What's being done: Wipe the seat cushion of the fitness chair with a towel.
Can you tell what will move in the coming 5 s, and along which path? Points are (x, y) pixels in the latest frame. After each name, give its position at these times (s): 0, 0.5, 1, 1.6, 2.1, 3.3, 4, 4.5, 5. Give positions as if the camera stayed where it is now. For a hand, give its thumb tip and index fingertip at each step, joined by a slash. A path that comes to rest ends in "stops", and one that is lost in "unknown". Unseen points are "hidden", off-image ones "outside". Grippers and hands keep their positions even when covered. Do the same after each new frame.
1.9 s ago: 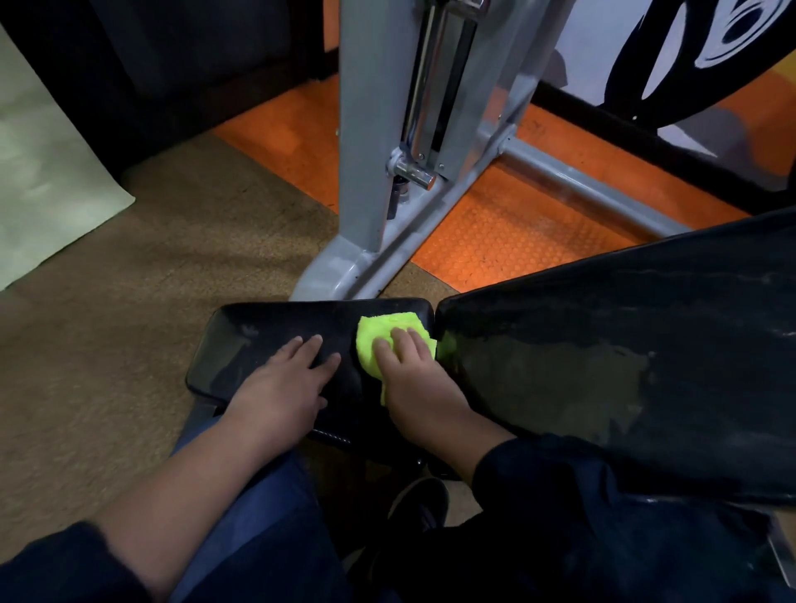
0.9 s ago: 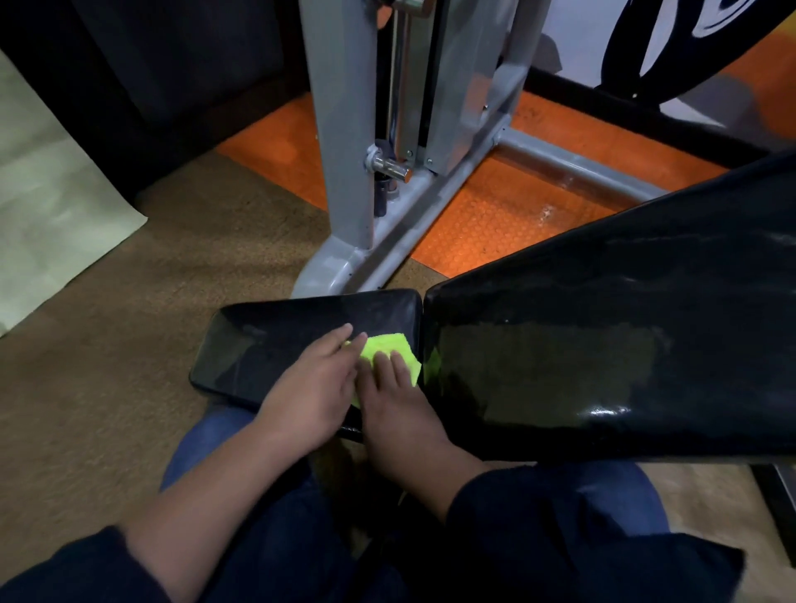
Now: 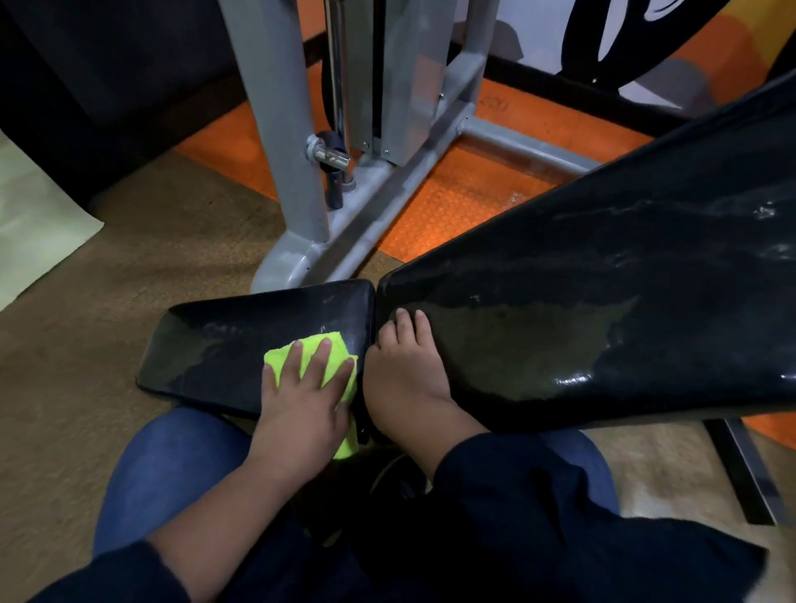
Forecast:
neon yellow-green towel: (313, 369) (301, 371) (303, 353) (316, 337) (312, 321) (286, 315) (282, 333) (274, 347) (274, 380)
left hand: (342, 408)/(345, 369) (319, 402)/(327, 374) (334, 365)/(322, 325) (323, 364)/(331, 326) (313, 326)/(323, 298) (288, 309)/(292, 292) (286, 350)/(288, 323) (281, 369)/(282, 338) (274, 413)/(286, 367)
right hand: (367, 368)/(378, 329) (366, 370)/(378, 329) (356, 380)/(368, 337) (356, 380)/(362, 331) (353, 390)/(358, 339) (352, 387)/(356, 343) (352, 391)/(356, 344) stops

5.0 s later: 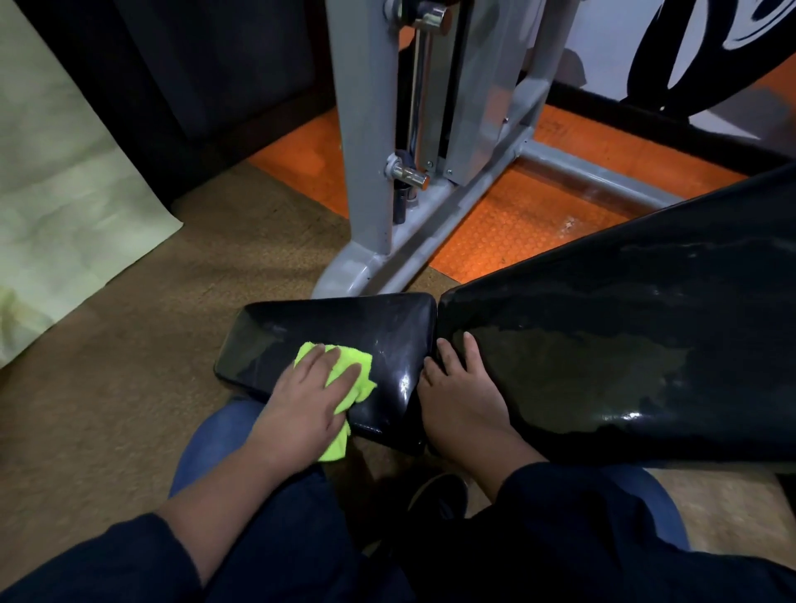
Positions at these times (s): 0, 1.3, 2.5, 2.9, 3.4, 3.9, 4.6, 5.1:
neon yellow-green towel: (337, 380) (306, 334) (296, 321) (298, 326) (270, 349) (262, 351) (262, 333) (268, 324)
left hand: (335, 413)/(349, 370) (303, 338)/(317, 313) (296, 315)/(306, 297) (295, 331)/(300, 315) (267, 358)/(275, 326) (259, 365)/(267, 333) (256, 328)/(265, 304) (266, 316)/(272, 296)

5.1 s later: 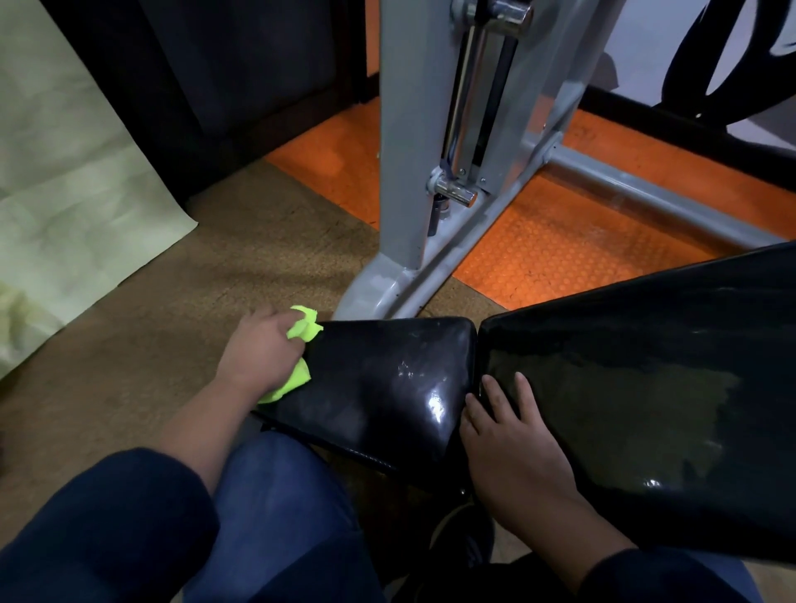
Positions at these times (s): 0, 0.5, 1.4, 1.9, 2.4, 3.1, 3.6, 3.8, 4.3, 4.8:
neon yellow-green towel: (295, 348) (329, 337) (440, 324) (426, 322) (415, 324) (387, 321) (375, 321) (369, 323) (351, 323) (329, 330)
left hand: (293, 340)/(300, 316) (326, 333)/(331, 287) (470, 307)/(451, 300) (446, 307)/(442, 310) (438, 305)/(434, 308) (418, 308)/(412, 308) (402, 310)/(401, 308) (392, 310)/(394, 311) (374, 310)/(375, 312) (357, 311)/(352, 313)
right hand: (464, 454)/(458, 401) (458, 442)/(458, 395) (462, 429)/(470, 412) (462, 427)/(470, 408) (461, 426)/(468, 407) (461, 427)/(469, 406) (460, 428)/(469, 407) (461, 426)/(468, 406) (462, 426)/(468, 404) (431, 441)/(433, 400)

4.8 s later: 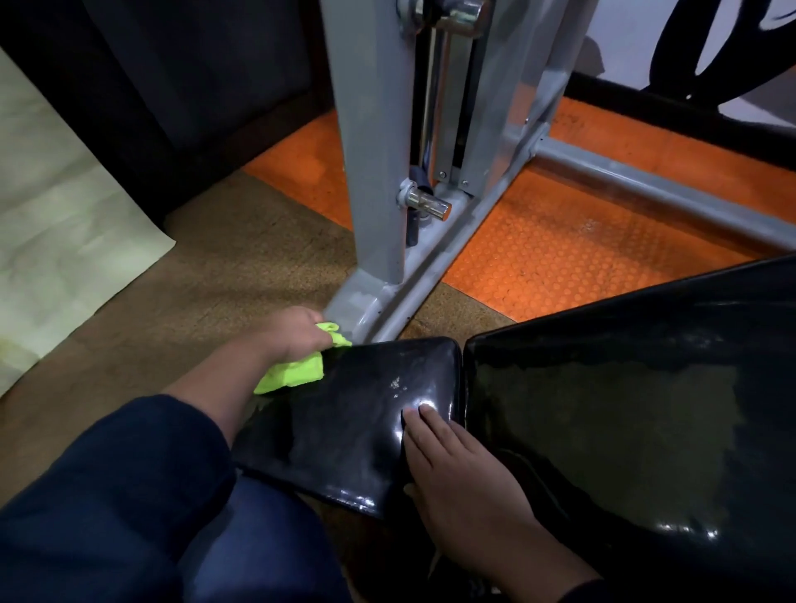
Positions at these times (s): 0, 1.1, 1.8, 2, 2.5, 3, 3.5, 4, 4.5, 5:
neon yellow-green towel: (300, 363) (252, 367) (222, 381) (217, 394) (209, 415) (213, 425) (215, 436) (239, 450) (263, 470) (287, 483)
left hand: (329, 340)/(324, 342) (278, 343)/(273, 347) (231, 355)/(236, 346) (222, 367)/(227, 361) (211, 386)/(213, 377) (207, 401)/(210, 388) (186, 424)/(184, 409) (215, 443)/(206, 442) (237, 473)/(232, 453) (267, 480)/(257, 460)
right hand: (412, 483)/(415, 433) (396, 473)/(382, 424) (393, 473)/(378, 423) (392, 472)/(376, 422) (392, 474)/(377, 423) (390, 473)/(374, 420) (391, 475)/(379, 421) (394, 472)/(383, 422) (393, 475)/(376, 421) (389, 470)/(374, 417)

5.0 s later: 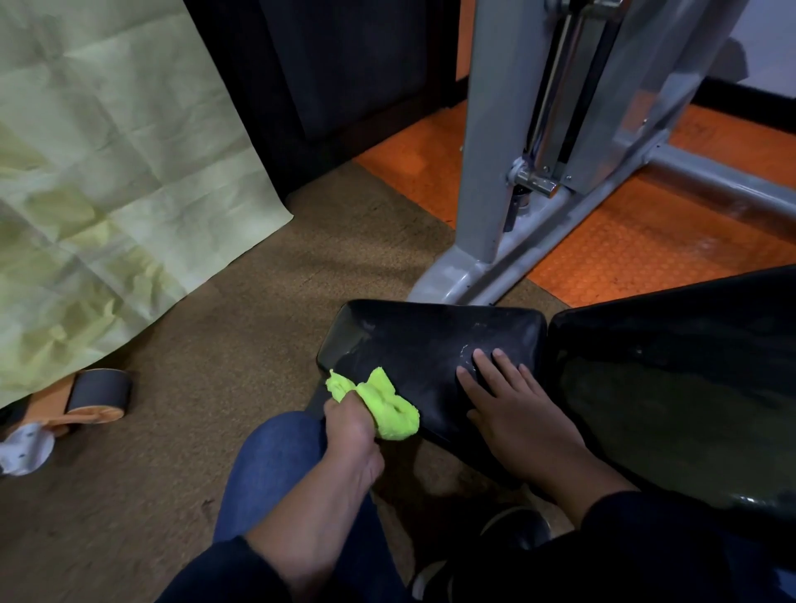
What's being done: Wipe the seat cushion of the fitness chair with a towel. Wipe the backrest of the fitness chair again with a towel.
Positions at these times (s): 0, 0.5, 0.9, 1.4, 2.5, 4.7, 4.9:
neon yellow-green towel: (378, 403) (395, 407) (407, 422) (426, 436) (474, 472) (625, 526) (622, 538)
left hand: (365, 394)/(356, 381) (382, 397)/(374, 388) (390, 406)/(392, 397) (425, 424)/(422, 420) (467, 456)/(477, 447) (560, 499)/(582, 550) (542, 460)/(548, 478)
right hand: (469, 405)/(462, 359) (471, 402)/(462, 359) (471, 401)/(462, 359) (471, 403)/(461, 360) (479, 403)/(464, 360) (626, 534)/(603, 485) (640, 562)/(616, 531)

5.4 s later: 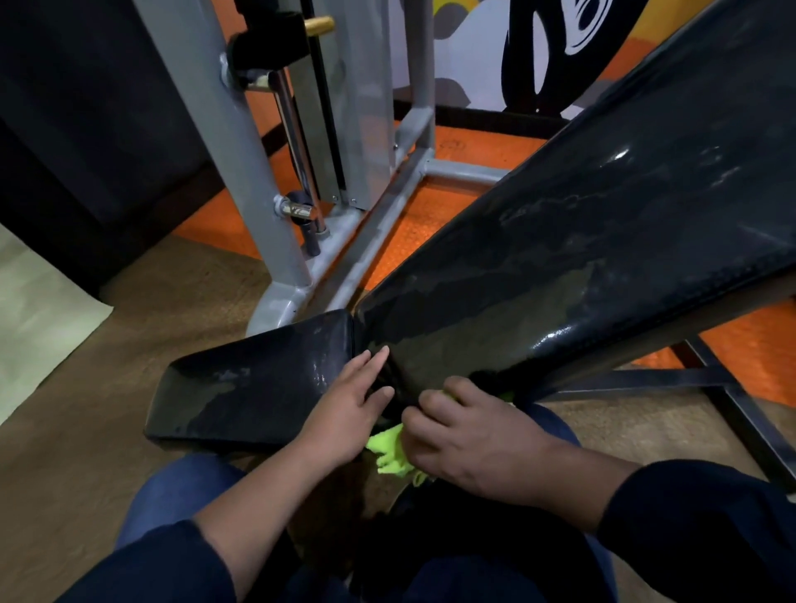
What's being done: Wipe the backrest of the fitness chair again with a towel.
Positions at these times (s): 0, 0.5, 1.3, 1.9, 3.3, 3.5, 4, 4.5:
neon yellow-green towel: (410, 445) (413, 444) (450, 414) (486, 385) (610, 332) (616, 334) (657, 325) (724, 291)
left hand: (390, 385)/(388, 345) (401, 387)/(392, 337) (438, 362)/(437, 309) (457, 345)/(469, 291) (556, 305)/(576, 242) (555, 303)/(578, 240) (591, 281)/(606, 217) (653, 255)/(654, 188)
right hand: (429, 447)/(413, 432) (438, 439)/(422, 426) (485, 413)/(462, 388) (519, 384)/(507, 356) (620, 345)/(652, 306) (632, 345)/(659, 305) (684, 340)/(708, 301) (755, 320)/(789, 270)

